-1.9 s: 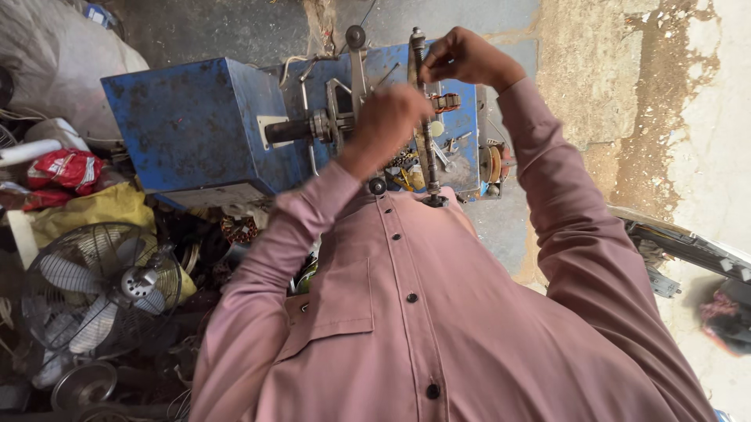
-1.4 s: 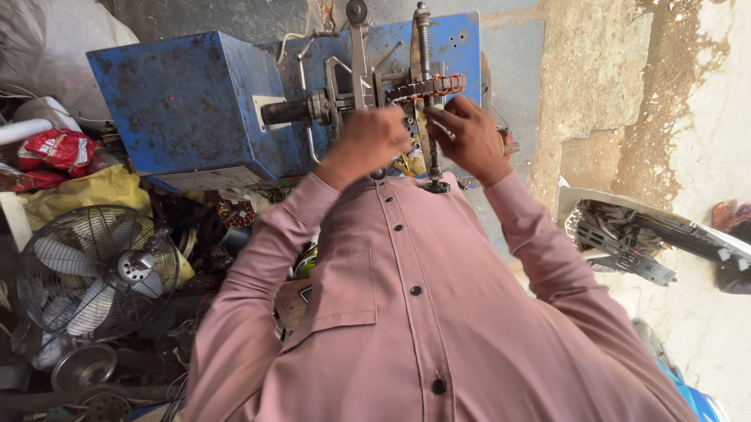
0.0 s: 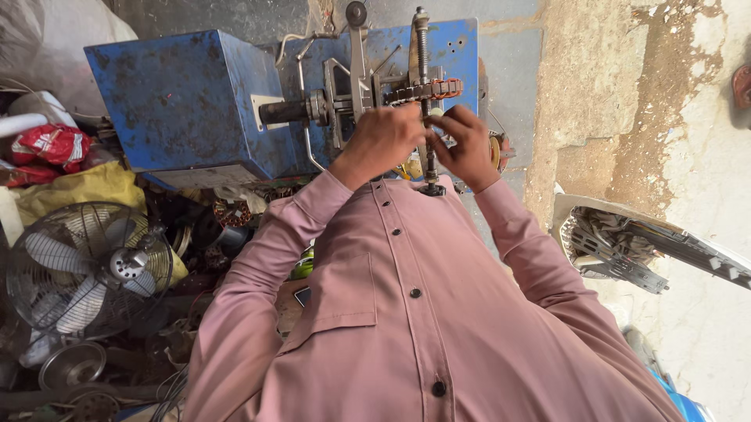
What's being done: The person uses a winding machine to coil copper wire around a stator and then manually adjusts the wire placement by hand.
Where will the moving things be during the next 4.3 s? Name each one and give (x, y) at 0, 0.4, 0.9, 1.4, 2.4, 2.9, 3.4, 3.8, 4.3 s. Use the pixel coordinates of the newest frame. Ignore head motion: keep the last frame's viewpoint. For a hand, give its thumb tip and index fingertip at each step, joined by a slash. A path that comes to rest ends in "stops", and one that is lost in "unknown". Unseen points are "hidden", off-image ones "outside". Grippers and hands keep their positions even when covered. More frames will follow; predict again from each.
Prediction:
thin copper wire: (424, 117) (418, 57) (426, 60) (418, 104) (430, 71) (420, 113) (423, 51) (428, 36) (421, 108)
left hand: (424, 141)/(409, 139) (418, 16)/(408, 14) (429, 73)/(414, 78) (415, 129)/(405, 136) (426, 87)/(423, 95) (416, 137)/(412, 141) (415, 29)/(404, 32) (421, 30)/(412, 35) (416, 144)/(416, 141)
right hand: (426, 131)/(427, 119) (419, 124)/(421, 116) (428, 61)/(424, 53) (430, 118)/(427, 100) (433, 64)/(426, 61) (428, 117)/(424, 102) (426, 105)/(440, 101) (426, 52)/(420, 41) (437, 51)/(430, 47)

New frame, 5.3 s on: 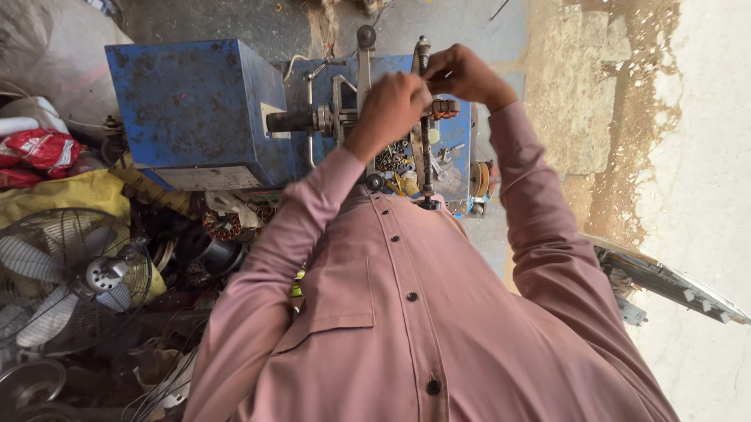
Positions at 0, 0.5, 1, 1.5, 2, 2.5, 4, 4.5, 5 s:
copper-wound stator: (439, 109) (439, 109) (439, 109) (439, 109) (439, 109) (439, 109) (399, 116) (398, 119) (408, 112)
thin copper wire: (427, 87) (418, 128) (413, 92) (416, 69) (412, 69) (425, 66) hidden hidden hidden
bent metal winding arm: (310, 88) (310, 88) (310, 88) (333, 146) (334, 153) (305, 92) stops
left hand: (426, 93)/(419, 100) (418, 158)/(413, 159) (413, 90)/(407, 84) (415, 61)/(410, 50) (410, 67)/(411, 51) (414, 62)/(419, 48) unknown
right hand: (422, 90)/(417, 82) (442, 71)/(444, 67) (419, 153)/(424, 118) (358, 161)/(352, 144) (339, 173)/(333, 151) (491, 98)/(482, 95) (423, 116)/(413, 109) (411, 119)/(404, 112) (436, 53)/(425, 67)

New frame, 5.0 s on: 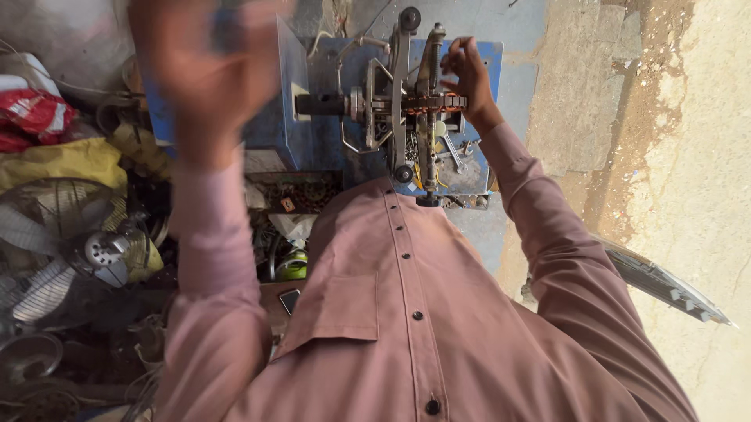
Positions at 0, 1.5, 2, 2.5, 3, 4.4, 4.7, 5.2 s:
left hand: (116, 28)/(98, 10) (317, 178)/(312, 176) (324, 171)/(326, 163) (321, 173)/(322, 167) (318, 175)/(320, 170) (415, 189)/(408, 160) (411, 188)/(396, 170) (423, 181)/(381, 183)
right hand: (471, 40)/(455, 54) (417, 87)/(434, 74) (415, 84)/(433, 72) (412, 82)/(431, 72) (414, 82)/(423, 56) (407, 130)/(427, 100) stops

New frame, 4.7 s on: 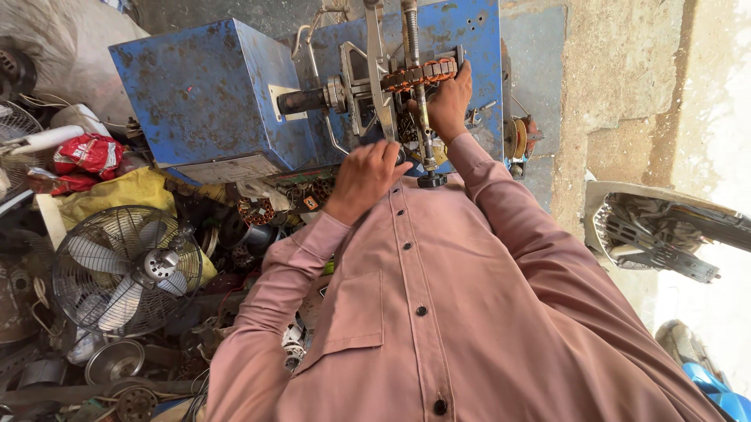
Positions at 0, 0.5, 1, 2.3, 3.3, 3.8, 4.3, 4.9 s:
thin copper wire: hidden hidden hidden (432, 96) (403, 99) (385, 90) (402, 143) (390, 148)
left hand: (413, 165)/(394, 150) (419, 155)/(378, 165) (375, 127)/(363, 121) (429, 117)/(429, 99) (379, 117)/(370, 132) (333, 96)/(335, 118) (408, 125)/(394, 117) (352, 166)/(340, 169)
right hand: (410, 105)/(426, 76) (411, 102)/(429, 75) (452, 91)/(476, 58) (435, 83)/(431, 70) (437, 76)/(429, 72) (449, 64)/(438, 63) (395, 161)/(394, 153) (425, 129)/(427, 119)

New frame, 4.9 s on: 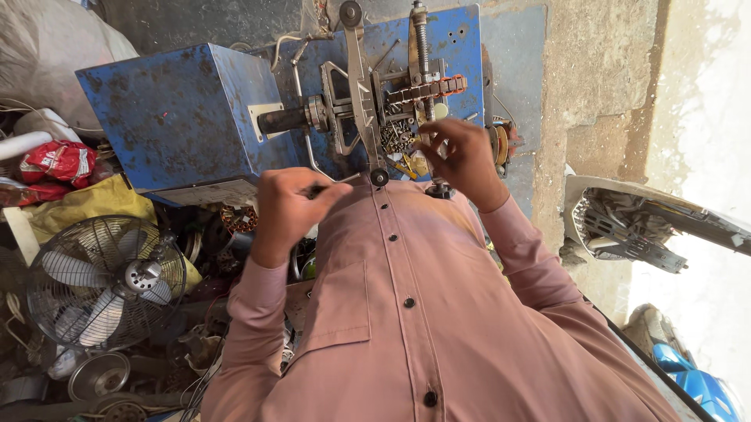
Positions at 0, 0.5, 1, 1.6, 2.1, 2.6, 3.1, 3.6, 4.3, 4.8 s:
thin copper wire: (385, 164) (400, 142) (404, 136) (407, 88) (419, 65) (406, 55) (419, 105) (419, 125) (419, 45) (431, 100)
left hand: (347, 185)/(334, 187) (396, 161)/(379, 145) (396, 129)/(379, 133) (391, 52)/(373, 51) (417, 13)/(399, 10) unknown
right hand: (419, 144)/(421, 134) (405, 142)/(406, 140) (419, 137)/(420, 135) (418, 128)/(424, 104) (429, 120)/(436, 105) (414, 64)/(412, 60) (428, 62)/(424, 57) (434, 52)/(431, 47) (426, 69)/(443, 54) (431, 70)/(423, 66)

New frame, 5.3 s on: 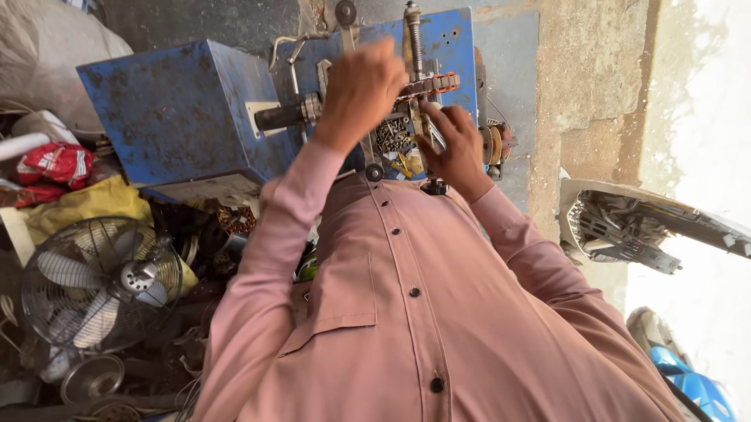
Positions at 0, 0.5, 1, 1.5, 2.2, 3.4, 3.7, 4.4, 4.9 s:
thin copper wire: (412, 94) (420, 38) (420, 105) (410, 120) (405, 47) (407, 98) (411, 57) (403, 108) (405, 72)
left hand: (401, 77)/(387, 86) (410, 11)/(406, 23) (414, 149)/(417, 140) (402, 153)/(391, 154) outside (398, 81)/(387, 84) (401, 12)/(390, 22) (401, 143)/(393, 142) (370, 39)/(370, 46)
right hand: (418, 138)/(423, 106) (419, 47)/(420, 25) (426, 72)/(419, 68) (423, 122)/(420, 107) (408, 54)/(414, 51) (419, 135)/(415, 115) (413, 75)/(426, 77) (414, 90)/(409, 83) (413, 149)/(413, 99)

